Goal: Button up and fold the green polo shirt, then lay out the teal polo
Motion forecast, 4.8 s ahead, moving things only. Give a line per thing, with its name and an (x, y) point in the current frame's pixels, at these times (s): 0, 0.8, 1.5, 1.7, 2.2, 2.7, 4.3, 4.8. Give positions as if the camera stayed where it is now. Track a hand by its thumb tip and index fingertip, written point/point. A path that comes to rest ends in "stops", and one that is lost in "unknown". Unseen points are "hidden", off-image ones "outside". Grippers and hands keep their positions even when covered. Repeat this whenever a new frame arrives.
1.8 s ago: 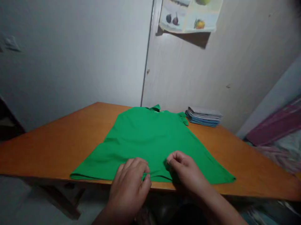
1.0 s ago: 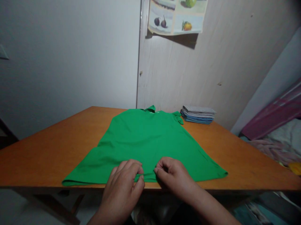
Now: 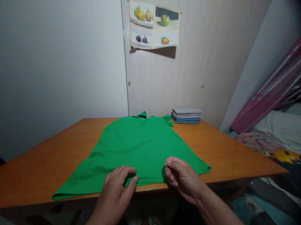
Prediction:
green polo shirt: (137, 148) (137, 148) (137, 148) (137, 148) (137, 148) (137, 148) (142, 149) (144, 148)
left hand: (137, 179)/(137, 175) (159, 194)/(160, 191) (147, 188)/(145, 183) (145, 189)/(144, 184) (143, 191)/(142, 187) (119, 191)/(123, 187) (65, 153)/(69, 150) (62, 161)/(66, 160)
right hand: (166, 161)/(167, 167) (184, 170)/(185, 185) (243, 182)/(245, 196) (254, 186)/(248, 173) (245, 177)/(238, 185) (199, 170)/(191, 161) (162, 178)/(165, 165) (144, 183)/(150, 172)

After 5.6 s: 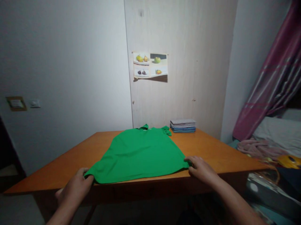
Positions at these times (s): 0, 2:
green polo shirt: (142, 151) (142, 124)
left hand: (90, 174)/(90, 173) (96, 122)/(96, 117)
right hand: (192, 168)/(184, 161) (183, 117)/(185, 114)

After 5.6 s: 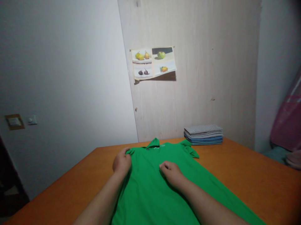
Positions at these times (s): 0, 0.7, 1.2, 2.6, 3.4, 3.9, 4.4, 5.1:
green polo shirt: (160, 186) (162, 194) hidden (150, 195) (152, 195) (156, 200) (162, 208) (167, 197)
right hand: (161, 166)/(162, 172) (165, 161)/(164, 163) (164, 162)/(163, 165) (164, 165)/(164, 168) (162, 173)/(163, 166) (172, 199)/(172, 184) (204, 165)/(200, 163) (227, 147)/(225, 144)

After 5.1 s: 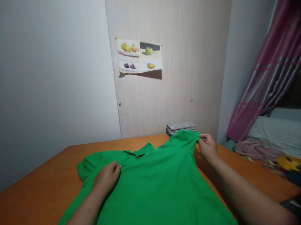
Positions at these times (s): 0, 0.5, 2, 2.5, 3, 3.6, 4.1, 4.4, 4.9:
green polo shirt: (148, 187) (148, 189) (140, 185) (137, 186) (136, 186) (137, 186) (134, 185) (138, 188) (140, 187)
left hand: (120, 166)/(117, 173) (123, 164)/(122, 169) (124, 171)/(121, 171) (122, 168)/(119, 165) (121, 169)/(119, 167) (102, 166)/(98, 172) (117, 158)/(118, 164) (125, 160)/(123, 167) (128, 174)/(128, 174)
right hand: (199, 140)/(197, 138) (174, 139)/(172, 141) (144, 138)/(144, 135) (131, 139)/(131, 141) (128, 143)/(130, 144) (138, 140)/(137, 143) unknown

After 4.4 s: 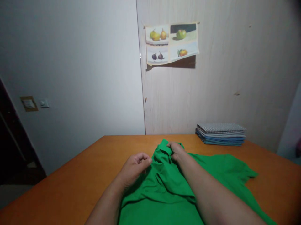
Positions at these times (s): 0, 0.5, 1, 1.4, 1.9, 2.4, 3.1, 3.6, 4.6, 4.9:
green polo shirt: (167, 194) (170, 194) (167, 192) (166, 191) (167, 191) (168, 193) (161, 191) (164, 189) (166, 187) (167, 180)
left hand: (153, 160)/(150, 166) (155, 173)/(155, 174) (139, 150)/(138, 153) (132, 146)/(134, 152) (150, 160)/(153, 155) (141, 173)/(146, 158) (105, 149)/(99, 148) (148, 167)/(145, 160) (144, 152)/(141, 155) (157, 145)/(154, 143)
right hand: (166, 146)/(168, 144) (164, 138)/(166, 137) (146, 171)/(135, 154) (154, 140)/(156, 143) (153, 138)/(155, 142) (156, 146)/(159, 145) (164, 130)/(163, 132) (178, 138)/(180, 140) (186, 135)/(182, 140) (184, 135)/(182, 140)

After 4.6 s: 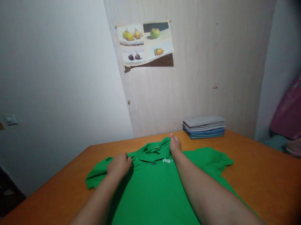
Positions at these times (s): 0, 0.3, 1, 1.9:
green polo shirt: (153, 193) (155, 185) (155, 181) (155, 177)
left hand: (130, 159)/(128, 162) (145, 148)/(141, 147) (140, 145)/(138, 143) (134, 141)/(132, 140)
right hand: (171, 134)/(169, 139) (170, 134)/(169, 140) (162, 146)/(161, 145) (167, 136)/(167, 138)

